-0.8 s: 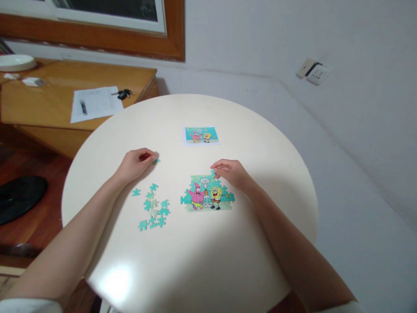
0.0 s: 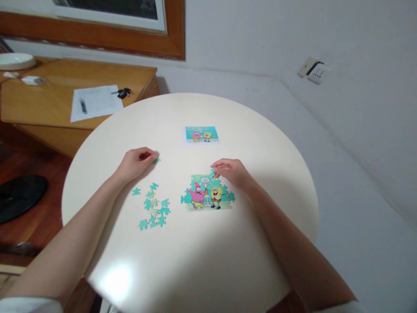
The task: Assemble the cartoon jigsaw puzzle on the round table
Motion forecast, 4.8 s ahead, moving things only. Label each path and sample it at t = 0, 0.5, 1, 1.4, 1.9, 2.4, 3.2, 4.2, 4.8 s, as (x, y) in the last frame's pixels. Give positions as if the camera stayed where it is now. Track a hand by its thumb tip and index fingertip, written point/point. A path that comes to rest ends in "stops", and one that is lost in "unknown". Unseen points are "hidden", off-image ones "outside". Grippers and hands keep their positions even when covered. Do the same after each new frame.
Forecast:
teal jigsaw piece: (214, 172) (216, 172) (223, 177) stops
right hand: (213, 170)/(211, 169) (214, 171)/(213, 170) (221, 175)/(223, 174) (221, 174)/(221, 175) (221, 174)/(221, 175) (221, 173)/(220, 175) stops

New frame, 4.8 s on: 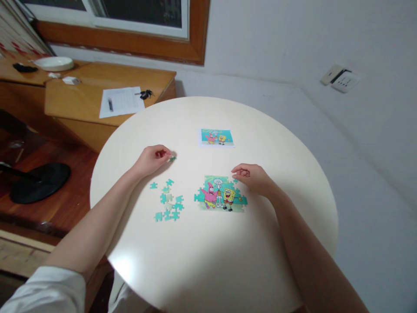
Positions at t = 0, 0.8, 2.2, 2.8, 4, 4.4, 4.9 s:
green and yellow jigsaw piece: (166, 190) (166, 190) (171, 183) (176, 172) (204, 169) (204, 176) (205, 177)
left hand: (172, 156)/(171, 158) (163, 191)/(175, 186) (173, 188)/(171, 184) (178, 177)/(177, 174) (203, 168)/(201, 169) (203, 174)/(199, 176) (203, 175)/(200, 178)

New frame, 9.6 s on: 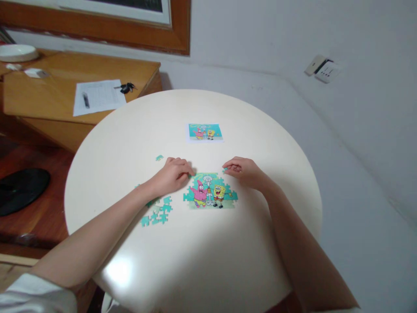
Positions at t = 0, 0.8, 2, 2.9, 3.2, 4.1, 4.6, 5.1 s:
left hand: (186, 173)/(194, 179) (186, 171)/(193, 176) (186, 170)/(194, 173) (164, 153)/(170, 153) (162, 152)/(166, 155) (164, 161)/(158, 165) (164, 157)/(157, 162) (161, 155)/(159, 161)
right hand: (225, 172)/(222, 170) (226, 170)/(225, 169) (225, 169)/(223, 168) (224, 167)/(222, 167) (225, 166)/(223, 166) (226, 165)/(222, 167) (226, 164)/(223, 166) (155, 235)/(144, 226)

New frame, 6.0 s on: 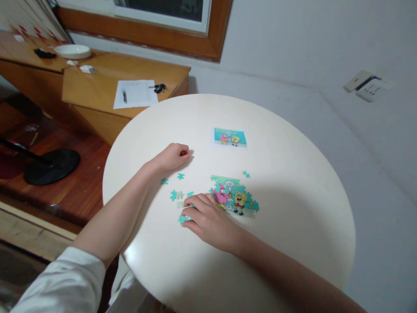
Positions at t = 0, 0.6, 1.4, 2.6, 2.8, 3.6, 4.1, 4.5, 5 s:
teal jigsaw piece: (182, 219) (182, 229) (252, 164) (247, 181) stops
right hand: (182, 225)/(182, 218) (182, 228)/(183, 230) (249, 163)/(246, 161) (245, 181)/(244, 182) (245, 182)/(245, 182) (243, 182)/(244, 183) (244, 182)/(244, 183) (244, 182)/(248, 183) (243, 181)/(249, 182)

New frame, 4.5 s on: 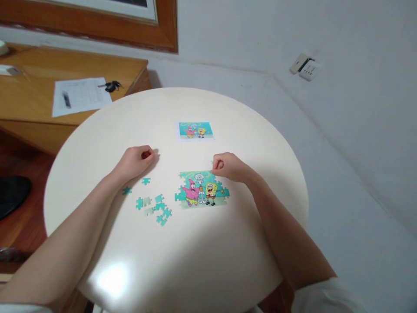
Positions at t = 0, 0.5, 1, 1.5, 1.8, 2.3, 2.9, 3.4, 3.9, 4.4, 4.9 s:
right hand: (214, 172)/(217, 172) (212, 172)/(218, 171) (212, 169)/(218, 167) (219, 157)/(219, 160) (216, 163)/(216, 161) (217, 158)/(214, 155) (171, 200)/(173, 174) (177, 191)/(180, 169) unknown

